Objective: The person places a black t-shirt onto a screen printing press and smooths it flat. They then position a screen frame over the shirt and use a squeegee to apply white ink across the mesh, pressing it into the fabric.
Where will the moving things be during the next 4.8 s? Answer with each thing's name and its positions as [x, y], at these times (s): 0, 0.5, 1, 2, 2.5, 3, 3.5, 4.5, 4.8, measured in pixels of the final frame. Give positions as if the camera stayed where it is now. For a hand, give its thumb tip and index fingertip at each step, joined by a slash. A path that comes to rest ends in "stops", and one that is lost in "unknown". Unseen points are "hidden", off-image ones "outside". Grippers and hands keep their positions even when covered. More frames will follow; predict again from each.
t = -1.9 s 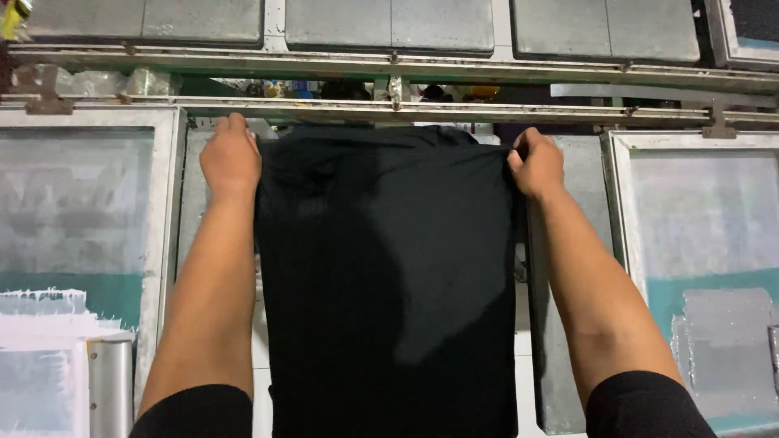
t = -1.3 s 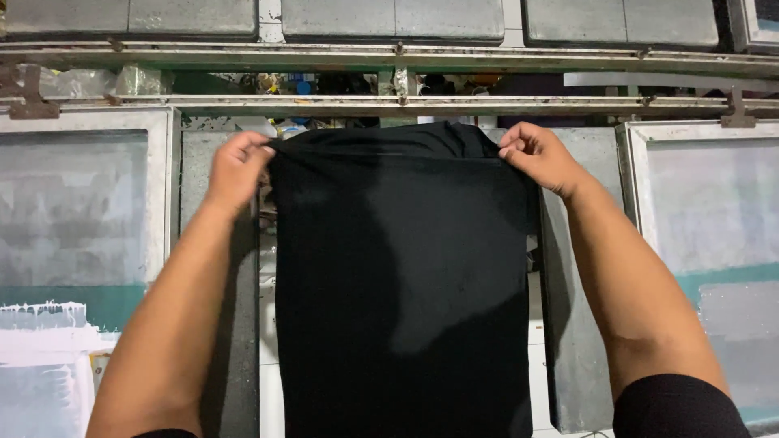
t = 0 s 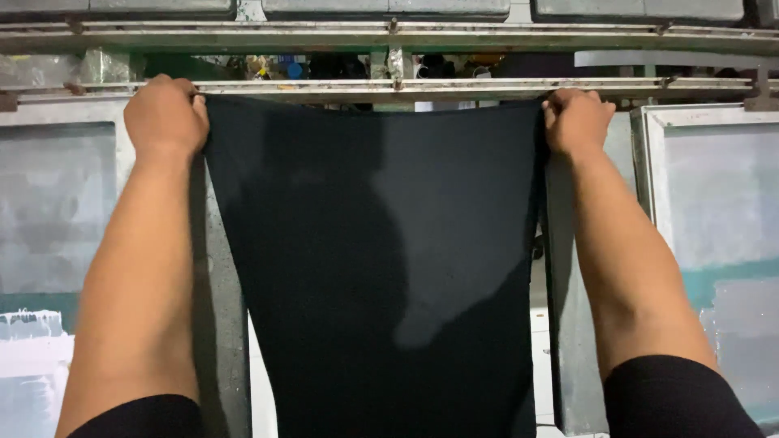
black t-shirt: [392, 262] [389, 264] [396, 265] [393, 275] [388, 289] [395, 302] [389, 311] [395, 291] [399, 307]
left hand: [198, 99]/[193, 99] [215, 107]/[212, 108] [231, 113]/[235, 119] [273, 127]/[254, 111] outside [355, 365]/[342, 324] outside/[274, 405] [265, 426]/[269, 412] outside
right hand: [548, 105]/[550, 112] [532, 113]/[536, 120] [549, 114]/[543, 122] [500, 129]/[516, 104] [495, 164]/[506, 143] [439, 352]/[442, 312] [524, 410]/[531, 387] [527, 383]/[521, 380] [528, 424]/[494, 431]

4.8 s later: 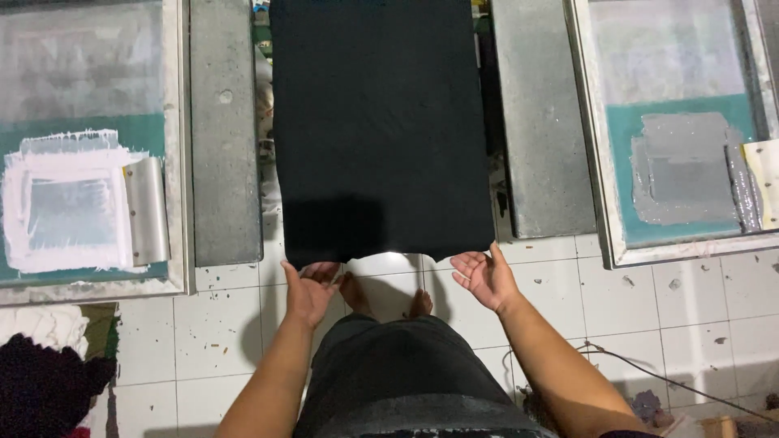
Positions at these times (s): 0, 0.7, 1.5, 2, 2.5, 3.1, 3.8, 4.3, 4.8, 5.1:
black t-shirt: [381, 128] [381, 125] [377, 114] [383, 103] [382, 110] [381, 117] [376, 114] [377, 118] [379, 101] [378, 104]
left hand: [283, 257]/[319, 263] [283, 258]/[291, 265] [392, 129]/[389, 105] [367, 94]/[359, 62] [367, 58]/[364, 25] [293, 6]/[291, 2] outside outside outside [375, 106]/[369, 70]
right hand: [493, 238]/[466, 249] [489, 248]/[482, 255] [417, 149]/[416, 123] [432, 101]/[441, 68] [380, 63]/[383, 28] [444, 12]/outside outside outside [428, 26]/[429, 11] [399, 100]/[403, 66]

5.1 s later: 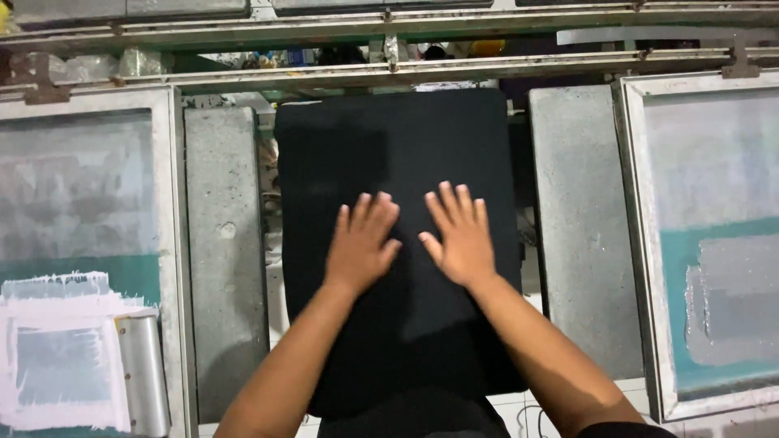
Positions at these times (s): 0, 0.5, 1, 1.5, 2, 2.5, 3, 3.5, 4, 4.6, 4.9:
black t-shirt: [399, 241] [404, 248] [398, 266] [395, 266] [404, 261] [403, 261] [396, 254] [401, 253] [402, 257] stops
left hand: [395, 240]/[389, 202] [397, 254]/[389, 217] [369, 311]/[359, 271] [344, 348]/[329, 309] [389, 316]/[372, 282] [358, 337]/[339, 304] [381, 328]/[367, 287] [350, 385]/[341, 346] [412, 281]/[393, 243] [347, 326]/[319, 292] [397, 315]/[385, 274]
right hand: [423, 236]/[428, 196] [424, 271]/[434, 228] [465, 297]/[484, 259] [472, 330]/[495, 296] [444, 349]/[451, 302] [450, 287]/[463, 244] [420, 322]/[438, 281] [440, 374]/[451, 334] [430, 292]/[442, 249] [469, 339]/[479, 301] [423, 308]/[432, 266]

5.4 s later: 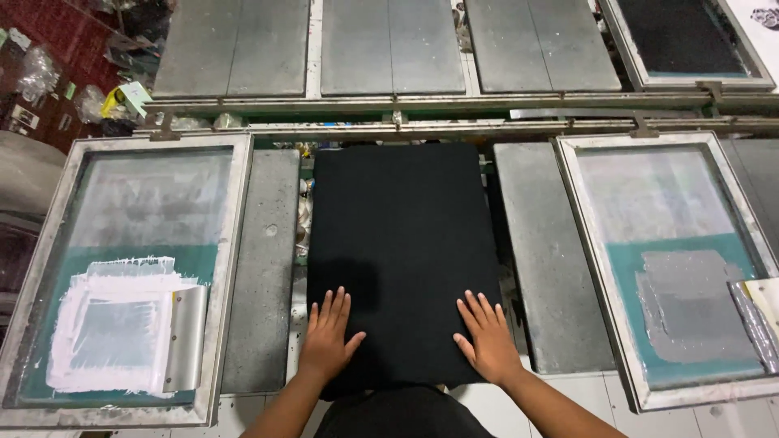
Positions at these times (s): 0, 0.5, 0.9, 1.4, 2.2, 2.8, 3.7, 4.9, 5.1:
black t-shirt: [402, 258] [402, 262] [404, 261] [405, 262] [410, 252] [419, 259] [411, 258] stops
screen frame with white ink: [136, 265] [136, 265] [136, 265] [136, 265] [136, 265] [136, 265] [136, 265] [149, 263] [153, 264]
left hand: [363, 330]/[348, 292] [394, 268]/[384, 238] [353, 288]/[337, 259] [398, 291]/[387, 258] [390, 311]/[380, 277] [408, 315]/[392, 283] [349, 367]/[345, 336] outside outside
right hand: [453, 332]/[458, 297] [415, 273]/[425, 242] [457, 295]/[471, 265] [405, 292]/[413, 256] [405, 308]/[408, 273] [437, 311]/[438, 274] [441, 317]/[455, 289] [194, 395]/[208, 413] [193, 396]/[207, 413]

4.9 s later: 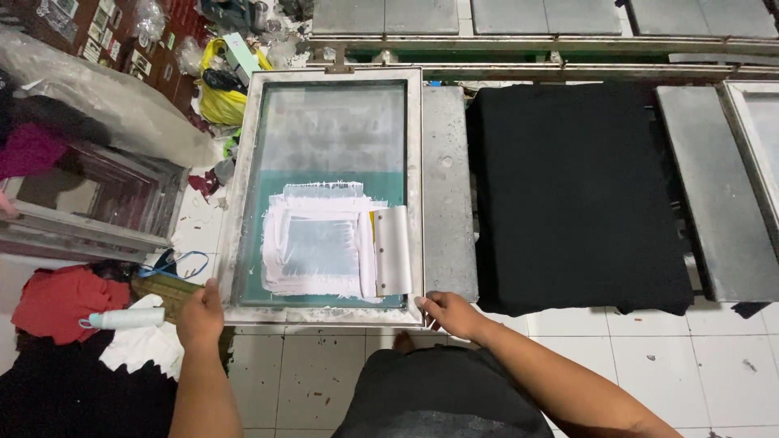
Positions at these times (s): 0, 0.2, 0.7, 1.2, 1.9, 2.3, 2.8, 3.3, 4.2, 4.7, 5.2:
black t-shirt: [575, 197] [575, 197] [575, 197] [575, 197] [567, 192] [560, 198] [554, 194] [555, 189] [551, 195] stops
left hand: [208, 279]/[214, 294] [213, 279]/[215, 293] [214, 277]/[215, 289] [213, 265]/[210, 265] [515, 180]/[515, 159] [515, 114]/[511, 99] [507, 83]/[504, 82] [490, 82]/[483, 83] [472, 88]/[472, 87] [462, 88]/[461, 92] [462, 111]/[469, 88]
right hand: [420, 298]/[424, 317] [418, 299]/[423, 317] [418, 308]/[422, 323] [473, 273]/[472, 281] [619, 209]/[635, 191] [617, 118]/[618, 102] [616, 97]/[619, 91] [631, 82]/[634, 85] [633, 99]/[632, 96] [641, 96]/[627, 95] [637, 101]/[625, 87]

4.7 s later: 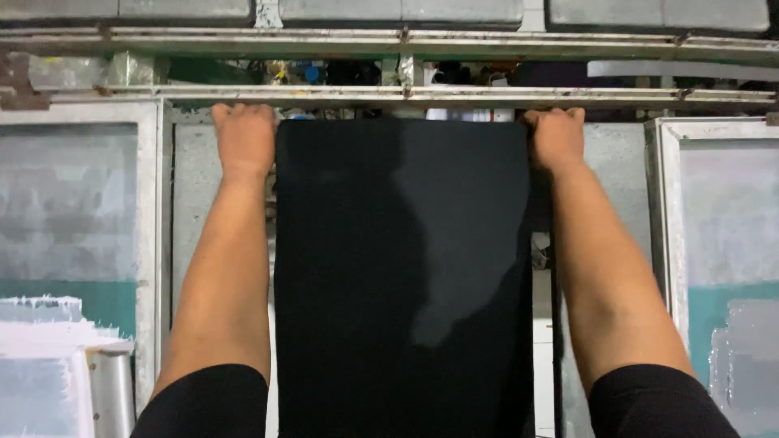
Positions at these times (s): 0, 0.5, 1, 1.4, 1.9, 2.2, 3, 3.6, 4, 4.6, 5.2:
black t-shirt: [404, 274] [405, 278] [404, 295] [404, 303] [398, 322] [395, 336] [406, 316] stops
screen frame with white ink: [67, 280] [67, 280] [67, 280] [67, 280] [67, 280] [67, 280] [67, 280] [67, 280] [67, 280] [67, 280] [106, 262]
left hand: [265, 121]/[267, 127] [268, 159]/[278, 120] [408, 255]/[400, 213] [373, 346]/[368, 304] [344, 419]/[340, 383] outside/[318, 413] [398, 387]/[384, 344] [353, 418]/[331, 377] [353, 420]/[332, 379] outside outside
right hand: [541, 132]/[525, 126] [533, 143]/[520, 118] [408, 265]/[417, 219] [439, 343]/[456, 297] [436, 405]/[457, 364] outside/[453, 412] outside/[448, 406] [446, 367]/[448, 322] [467, 400]/[478, 348] [471, 379]/[486, 351] outside

